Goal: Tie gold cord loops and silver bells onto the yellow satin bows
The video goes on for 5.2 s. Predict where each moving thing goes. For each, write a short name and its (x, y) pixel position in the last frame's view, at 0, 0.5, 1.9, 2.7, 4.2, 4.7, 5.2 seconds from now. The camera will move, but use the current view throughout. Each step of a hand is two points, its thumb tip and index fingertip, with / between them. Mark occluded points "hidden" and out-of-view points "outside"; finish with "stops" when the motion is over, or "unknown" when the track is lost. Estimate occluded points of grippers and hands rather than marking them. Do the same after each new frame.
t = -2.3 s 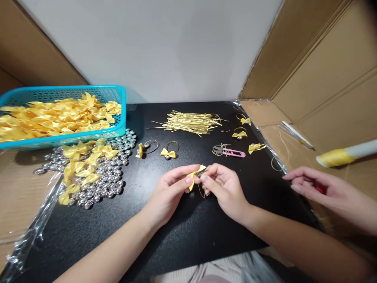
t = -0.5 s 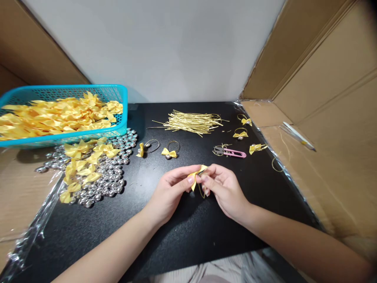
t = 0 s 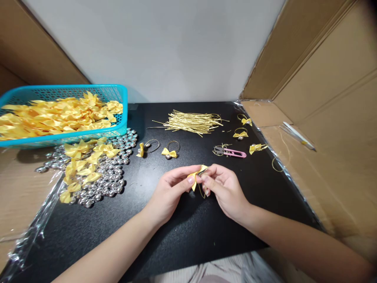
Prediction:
gold cord: (201, 190) (201, 190) (202, 193) (203, 196) (204, 199) (204, 197) (203, 195)
left hand: (198, 177)/(199, 169) (198, 177)/(198, 168) (198, 182)/(202, 174) (200, 184)/(205, 176) (199, 185)/(206, 178) (196, 180)/(201, 173) (199, 180)/(202, 173)
right hand: (201, 176)/(204, 181) (201, 176)/(204, 182) (198, 179)/(200, 184) (200, 181)/(201, 185) (200, 182)/(199, 183) (199, 178)/(199, 181) (209, 168)/(208, 161)

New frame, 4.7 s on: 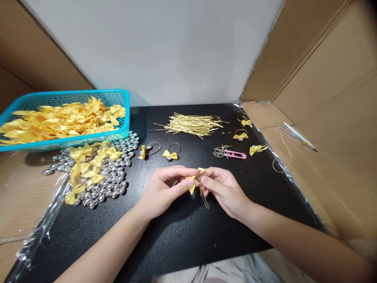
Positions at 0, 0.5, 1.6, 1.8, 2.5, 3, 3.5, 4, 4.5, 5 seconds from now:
yellow satin bow: (194, 178) (196, 178) (123, 145) (107, 156) (118, 178) (124, 191) (142, 186) (163, 185) stops
gold cord: (204, 198) (204, 195) (185, 160) (178, 165) (177, 179) (176, 188) (190, 185) (202, 184) (211, 176) (214, 179)
left hand: (196, 181)/(201, 174) (199, 181)/(203, 174) (123, 143)/(125, 131) (107, 152)/(112, 146) unknown
right hand: (200, 179)/(199, 182) (209, 169)/(207, 162) (220, 161)/(220, 177) (224, 166)/(230, 179) (201, 192)/(197, 174) (219, 187)/(224, 201) (231, 183)/(232, 193) (217, 185)/(221, 192) (219, 176)/(209, 179) (217, 177)/(218, 179)

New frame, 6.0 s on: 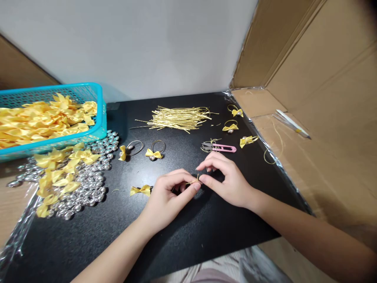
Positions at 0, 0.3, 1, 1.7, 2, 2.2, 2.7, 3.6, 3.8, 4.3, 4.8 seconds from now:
left hand: (199, 185)/(200, 192) (199, 185)/(199, 192) (197, 181)/(197, 184) (195, 181)/(196, 180) (195, 182)/(195, 184) (196, 182)/(194, 184) (197, 183)/(194, 185) (198, 183)/(187, 186) (197, 182)/(193, 180) stops
right hand: (200, 177)/(199, 175) (197, 184)/(200, 185) (196, 179)/(196, 178) (200, 178)/(200, 184) stops

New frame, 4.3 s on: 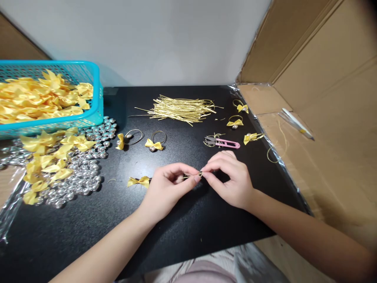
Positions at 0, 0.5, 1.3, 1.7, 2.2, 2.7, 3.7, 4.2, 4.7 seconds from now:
left hand: (201, 179)/(198, 178) (200, 175)/(198, 177) (200, 173)/(194, 182) (201, 173)/(192, 183) (201, 174)/(195, 181) (196, 174)/(197, 176) (202, 178)/(194, 177) (203, 178)/(191, 182) (195, 168)/(193, 180)
right hand: (204, 171)/(204, 176) (203, 173)/(204, 178) (203, 172)/(203, 175) (201, 173)/(202, 176) (201, 171)/(204, 178) (201, 173)/(206, 177) (203, 177)/(208, 179) (200, 180)/(206, 183) (202, 175)/(207, 178)

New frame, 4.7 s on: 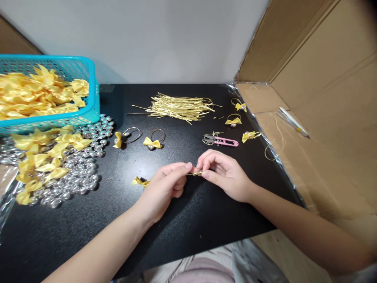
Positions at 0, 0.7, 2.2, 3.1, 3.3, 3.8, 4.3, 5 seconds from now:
left hand: (194, 166)/(192, 178) (202, 175)/(195, 179) (203, 176)/(199, 183) (202, 177)/(197, 184) (202, 175)/(197, 183) (201, 176)/(196, 183) (200, 175)/(194, 183) (196, 178)/(193, 187)
right hand: (202, 173)/(206, 176) (201, 172)/(206, 174) (200, 180)/(195, 179) (203, 176)/(201, 179) stops

